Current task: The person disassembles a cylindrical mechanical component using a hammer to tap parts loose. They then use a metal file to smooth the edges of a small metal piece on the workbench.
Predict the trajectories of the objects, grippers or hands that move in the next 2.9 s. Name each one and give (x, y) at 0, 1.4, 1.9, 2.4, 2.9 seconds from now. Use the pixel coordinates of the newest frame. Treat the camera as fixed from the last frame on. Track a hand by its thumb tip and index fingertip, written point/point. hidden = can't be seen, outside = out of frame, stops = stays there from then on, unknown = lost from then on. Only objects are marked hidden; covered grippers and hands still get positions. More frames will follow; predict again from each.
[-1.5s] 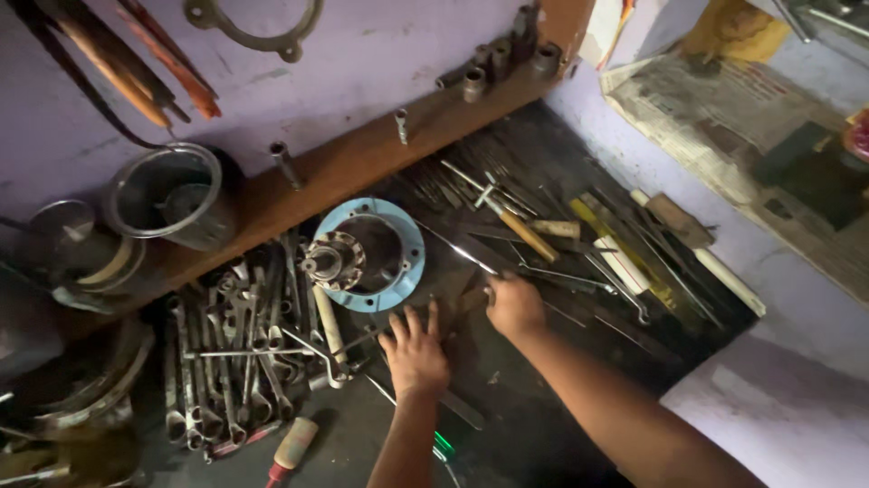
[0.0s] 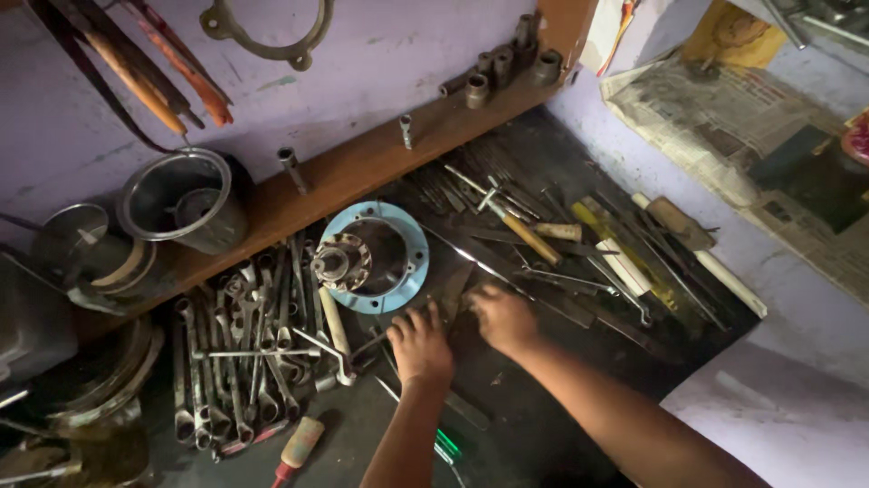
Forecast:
long dark metal file: (375, 342) (376, 376) (376, 375) (382, 366) (381, 361)
left hand: (437, 334)/(427, 299) (436, 322)/(436, 328) (440, 329)/(436, 329) (450, 333)/(429, 320) (452, 337)/(439, 311)
right hand: (479, 305)/(474, 292) (465, 291)/(459, 276) (467, 299)/(459, 289) (481, 305)/(470, 290) (480, 305)/(475, 293)

